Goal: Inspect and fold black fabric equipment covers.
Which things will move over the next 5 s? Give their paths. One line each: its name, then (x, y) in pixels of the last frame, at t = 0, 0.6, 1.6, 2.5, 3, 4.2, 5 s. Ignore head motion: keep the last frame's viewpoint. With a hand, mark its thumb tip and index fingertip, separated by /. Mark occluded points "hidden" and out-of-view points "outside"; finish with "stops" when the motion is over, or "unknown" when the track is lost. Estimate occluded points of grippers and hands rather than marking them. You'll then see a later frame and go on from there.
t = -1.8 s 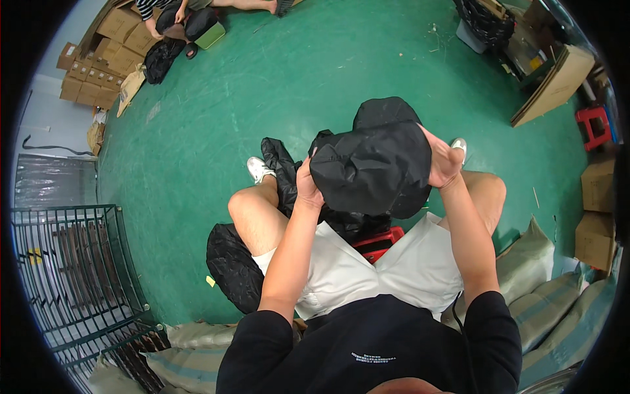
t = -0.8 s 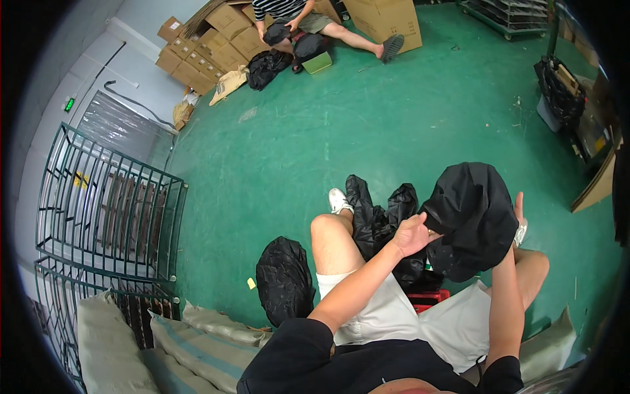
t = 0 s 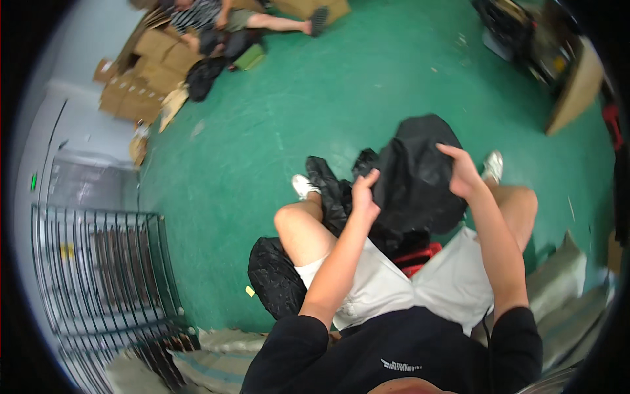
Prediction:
black fabric cover: (415, 182) (416, 169) (425, 100) (428, 173) (430, 177) (432, 170) (432, 170)
left hand: (377, 170)/(378, 167) (375, 166)/(386, 163) (386, 96)/(389, 97) (405, 189)/(405, 192) (414, 210)/(406, 211) (421, 248)/(417, 245) (428, 244)/(423, 235)
right hand: (441, 146)/(428, 148) (440, 164)/(436, 152) (454, 92)/(449, 94) (465, 194)/(466, 200) (465, 185)/(476, 170) (436, 209)/(433, 191) (431, 220)/(431, 203)

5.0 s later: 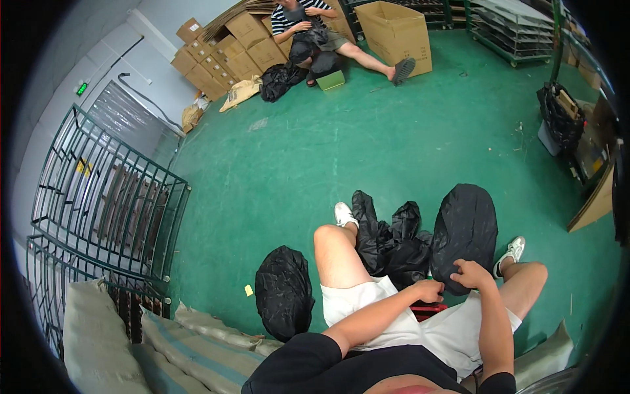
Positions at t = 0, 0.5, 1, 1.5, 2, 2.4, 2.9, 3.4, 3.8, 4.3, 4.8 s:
black fabric cover: hidden hidden hidden (409, 257) (408, 255) (424, 222) (471, 278) (457, 247) (451, 247) (436, 272) (435, 265)
left hand: (441, 300)/(439, 292) (440, 300)/(437, 292) (440, 298)/(436, 292) (403, 267)/(403, 264) (404, 262)/(397, 258) (422, 226)/(416, 229) (481, 346)/(482, 336) (450, 265)/(432, 241) (428, 246)/(433, 234) (416, 261)/(426, 256) (413, 245)/(433, 241)
right hand: (453, 278)/(456, 264) (451, 277)/(455, 263) (451, 276)/(454, 261) (453, 283)/(457, 269) (452, 278)/(455, 263) (445, 266)/(447, 257) (464, 240)/(455, 234) (448, 263)/(456, 250) (445, 262)/(450, 254) (449, 263)/(458, 228) (450, 269)/(461, 242)

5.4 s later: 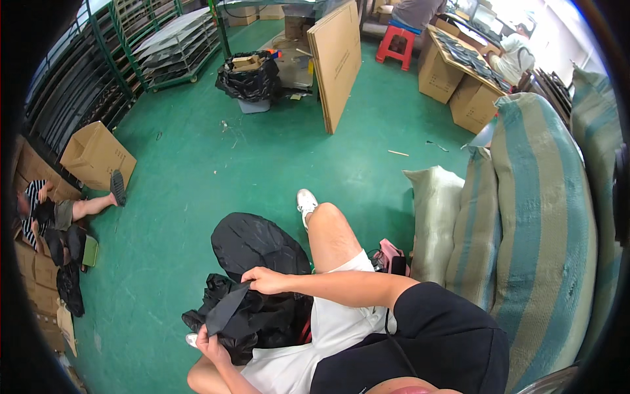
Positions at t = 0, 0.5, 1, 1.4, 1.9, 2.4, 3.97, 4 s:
black fabric cover: (246, 315) (247, 328) (252, 316) (251, 305) (229, 309) (241, 295) (221, 216) (226, 221)
left hand: (213, 331)/(210, 325) (210, 350)/(215, 333) (204, 330)/(218, 317) (232, 328)/(225, 306) (210, 338)/(203, 317) (208, 331)/(216, 308) (205, 237)/(200, 233) (211, 240)/(208, 237)
right hand: (253, 287)/(246, 287) (248, 302)/(239, 306) (257, 280)/(249, 288) (254, 248)/(238, 268) (259, 278)/(239, 272) (275, 236)/(245, 247) (246, 188)/(243, 187) (251, 194)/(249, 193)

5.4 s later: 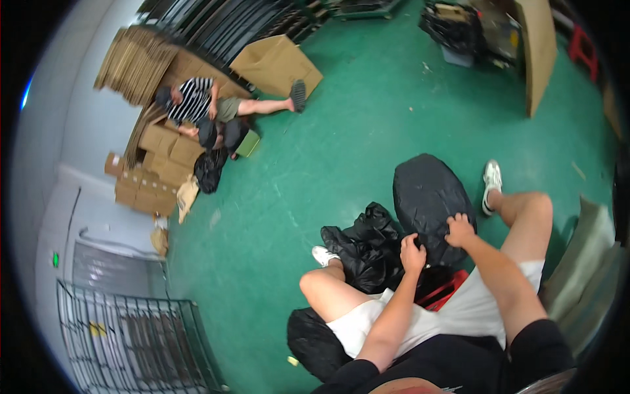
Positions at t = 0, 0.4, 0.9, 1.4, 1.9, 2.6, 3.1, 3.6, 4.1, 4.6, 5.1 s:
black fabric cover: (433, 207) (433, 203) (419, 212) (428, 183) stops
black fabric cover: hidden hidden hidden (375, 240) (360, 227) (401, 235) (410, 249) (393, 252) (399, 253) (392, 253) (399, 248)
left hand: (422, 246)/(415, 235) (422, 242)/(418, 231) (415, 249)/(410, 238) (399, 252)/(393, 249) (373, 221)/(367, 224) (378, 237)/(368, 227) (379, 228)/(383, 227) (367, 232)/(374, 232) (348, 238)/(361, 230) (332, 241)/(349, 232) (342, 237)/(352, 242)
right hand: (448, 239)/(451, 222) (450, 239)/(453, 224) (442, 245)/(443, 228) (451, 241)/(451, 223) (450, 242)/(446, 224) (407, 201)/(407, 208) (401, 213)/(402, 218) (405, 219)/(398, 215) (415, 221)/(398, 227) (420, 227)/(413, 223) (421, 206)/(414, 218)

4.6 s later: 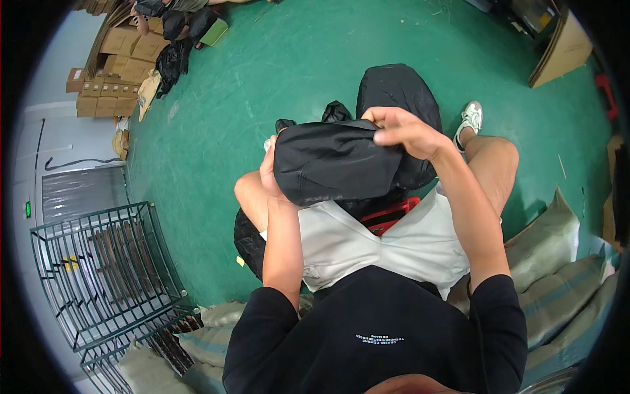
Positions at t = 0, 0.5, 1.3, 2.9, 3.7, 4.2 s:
black fabric cover: (337, 162) (347, 158) (333, 142) (375, 133) (364, 139) (370, 119)
left hand: (274, 139)/(294, 130) (285, 136)/(297, 142) (239, 128)/(258, 119) (326, 147)/(346, 145) (288, 171)/(318, 138) (319, 113)/(347, 100)
right hand: (376, 139)/(367, 133) (381, 116)/(370, 127) (376, 120)/(366, 122) (417, 80)/(400, 70) (428, 82)/(401, 78) (408, 104)/(395, 96)

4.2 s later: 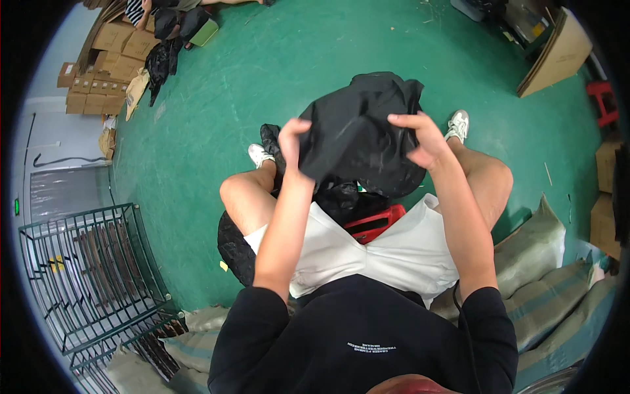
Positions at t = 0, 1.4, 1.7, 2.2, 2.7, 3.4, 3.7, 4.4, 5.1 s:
black fabric cover: (354, 128) (386, 131) stops
black fabric cover: (316, 130) (316, 130) (316, 130) (316, 130) (316, 131) (304, 104) (353, 92) (357, 128) (328, 131)
left hand: (303, 121)/(332, 108) (366, 185)/(362, 190) (337, 176)/(331, 175) (328, 149)/(328, 157) (322, 148)/(320, 148) (301, 103)/(297, 103) (360, 165)/(362, 167) (310, 122)/(318, 120) (270, 148)/(281, 125)
right hand: (393, 113)/(381, 105) (434, 176)/(438, 175) (414, 149)/(421, 148) (420, 152)/(420, 141) (400, 155)/(400, 143) (375, 142)/(378, 136) (379, 92)/(359, 100) (375, 101)/(363, 108) (373, 113)/(378, 95)

